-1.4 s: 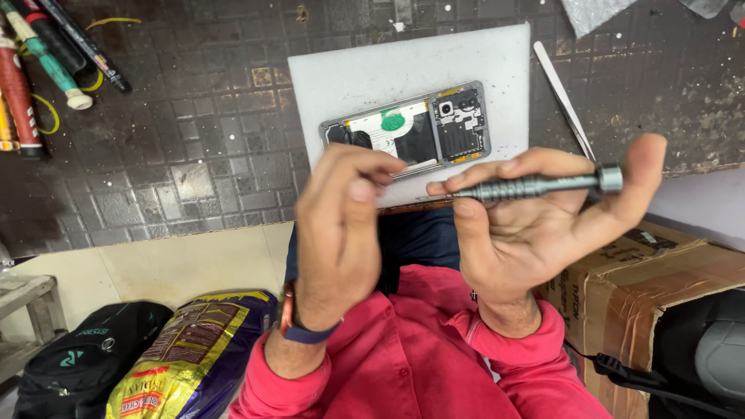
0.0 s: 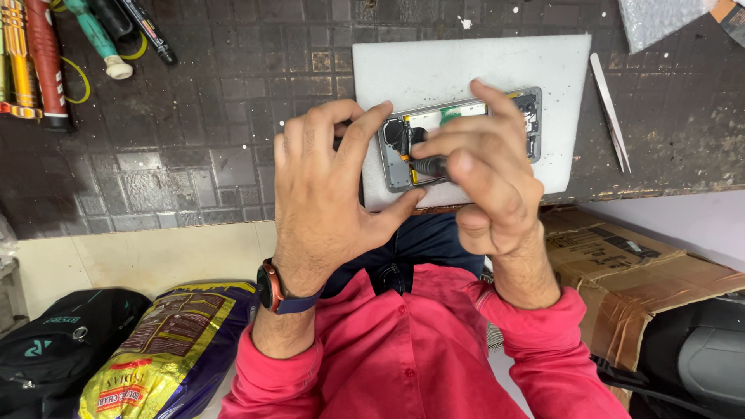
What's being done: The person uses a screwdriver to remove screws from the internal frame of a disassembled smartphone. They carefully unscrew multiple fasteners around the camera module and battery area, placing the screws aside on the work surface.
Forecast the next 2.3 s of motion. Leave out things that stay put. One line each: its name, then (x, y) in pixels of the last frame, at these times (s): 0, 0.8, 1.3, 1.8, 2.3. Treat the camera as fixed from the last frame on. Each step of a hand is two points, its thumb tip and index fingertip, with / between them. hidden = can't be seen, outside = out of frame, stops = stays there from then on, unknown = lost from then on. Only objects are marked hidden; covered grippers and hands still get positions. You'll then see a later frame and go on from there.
right hand: (466, 226)/(445, 158) (417, 181)/(464, 134) (410, 180)/(451, 139) (416, 192)/(447, 182) (420, 178)/(436, 163)

